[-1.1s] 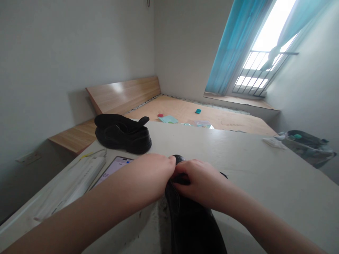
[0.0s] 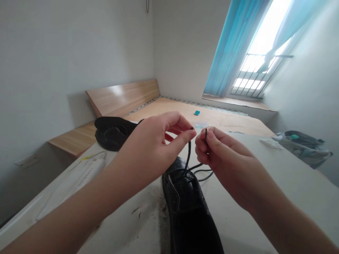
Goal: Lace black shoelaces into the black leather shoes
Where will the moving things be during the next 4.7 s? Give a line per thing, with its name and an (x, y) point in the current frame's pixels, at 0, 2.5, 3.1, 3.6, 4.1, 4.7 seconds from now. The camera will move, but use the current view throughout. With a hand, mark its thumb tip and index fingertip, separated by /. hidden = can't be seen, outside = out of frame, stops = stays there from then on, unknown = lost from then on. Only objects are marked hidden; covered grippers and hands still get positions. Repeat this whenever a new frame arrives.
black shoelace: (193, 164) (222, 134) (208, 143) (191, 174) (187, 177) (187, 177)
left hand: (197, 133)/(195, 138) (181, 167)/(189, 175) (199, 121)/(188, 147) (169, 132)/(152, 147) unknown
right hand: (203, 129)/(201, 146) (240, 115)/(256, 130) (244, 107)/(239, 116) (219, 154)/(221, 166) (216, 187)/(214, 200) (207, 190)/(210, 191)

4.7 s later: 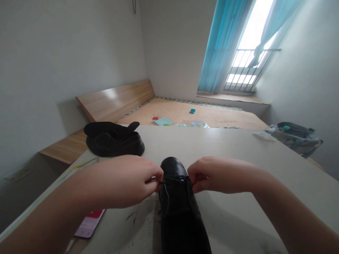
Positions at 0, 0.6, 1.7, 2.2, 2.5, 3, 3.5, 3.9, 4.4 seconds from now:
black shoelace: (176, 179) (174, 181) (172, 181) (174, 184) (170, 180) (178, 176) (183, 168) (186, 171) (195, 149)
left hand: (157, 183)/(153, 195) (147, 181)/(141, 189) (158, 187)/(151, 198) (160, 186)/(152, 194) (158, 183)/(152, 194) (186, 143)/(188, 151) (187, 138)/(194, 137) (196, 146)/(207, 152) (181, 136)/(199, 136)
right hand: (196, 191)/(200, 192) (187, 187)/(187, 187) (191, 191)/(183, 194) (175, 190)/(173, 191) (172, 176)/(168, 182) (192, 142)/(195, 143) (188, 130)/(185, 149) (190, 133)/(191, 152) (183, 157)/(187, 187)

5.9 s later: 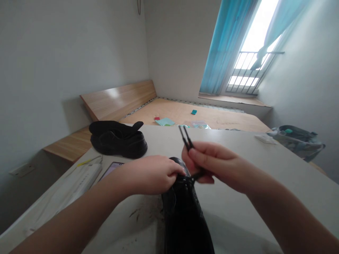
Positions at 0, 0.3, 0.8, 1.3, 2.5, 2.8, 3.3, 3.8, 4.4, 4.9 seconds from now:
black shoelace: (195, 174) (194, 158) (207, 158) (184, 182) (182, 182) (181, 181) (179, 181) (182, 182) (185, 182) (183, 180)
left hand: (180, 178)/(185, 186) (189, 155)/(182, 177) (192, 140)/(182, 167) (160, 164)/(153, 174) (155, 189)/(158, 198) (158, 185)/(160, 190) (158, 189)/(164, 194) (166, 191)/(169, 200) (170, 198)/(167, 208) (169, 195)/(167, 204)
right hand: (183, 150)/(193, 170) (190, 130)/(192, 143) (212, 123)/(210, 132) (211, 184)/(211, 195) (211, 194)/(213, 205) (206, 191)/(204, 199) (207, 196)/(181, 185) (204, 205)/(189, 201) (212, 199)/(203, 205) (201, 198)/(193, 203)

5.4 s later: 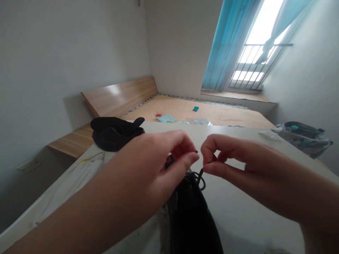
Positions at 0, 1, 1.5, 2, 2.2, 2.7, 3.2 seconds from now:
black shoelace: (196, 178) (202, 172) (178, 163) (204, 179) (204, 168) (198, 148) (187, 165)
left hand: (199, 158)/(194, 168) (211, 137)/(205, 140) unknown
right hand: (201, 165)/(208, 173) (193, 159)/(195, 182) (169, 163)/(182, 203) (217, 113)/(224, 150) (224, 101)/(222, 131) (200, 122)/(200, 136) (202, 168)/(193, 174)

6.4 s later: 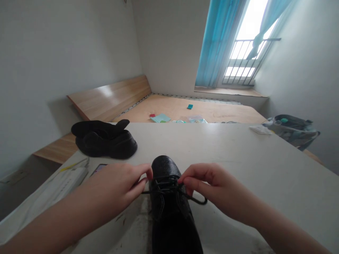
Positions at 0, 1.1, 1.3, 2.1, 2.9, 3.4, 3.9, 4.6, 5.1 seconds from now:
left hand: (148, 181)/(148, 186) (169, 186)/(170, 196) (168, 186)/(170, 194) (155, 188)/(166, 185) (167, 187)/(173, 184) (168, 201)/(171, 205) (165, 201)/(165, 204) (166, 195)/(168, 195) (161, 188)/(170, 191)
right hand: (181, 183)/(182, 192) (190, 177)/(185, 174) (180, 184)/(180, 189) (190, 189)/(189, 191) (168, 185)/(170, 200) (163, 207)/(170, 212) (165, 203)/(175, 204) (164, 197)/(174, 197) (164, 201)/(173, 199)

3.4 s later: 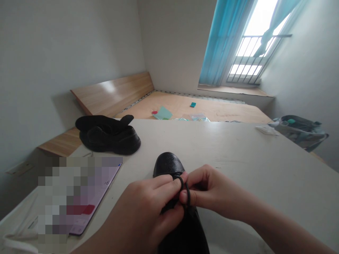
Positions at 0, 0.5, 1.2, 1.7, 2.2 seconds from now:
black shoelace: (182, 186) (178, 188) (179, 186) (178, 184) (173, 184)
left hand: (177, 200)/(180, 203) (174, 200)/(174, 203) (175, 193)/(176, 193) (169, 186)/(179, 189) (159, 184)/(162, 189)
right hand: (175, 206)/(180, 212) (174, 201)/(184, 203) (173, 195)/(183, 196) (173, 199)/(182, 198) (187, 185)/(189, 194)

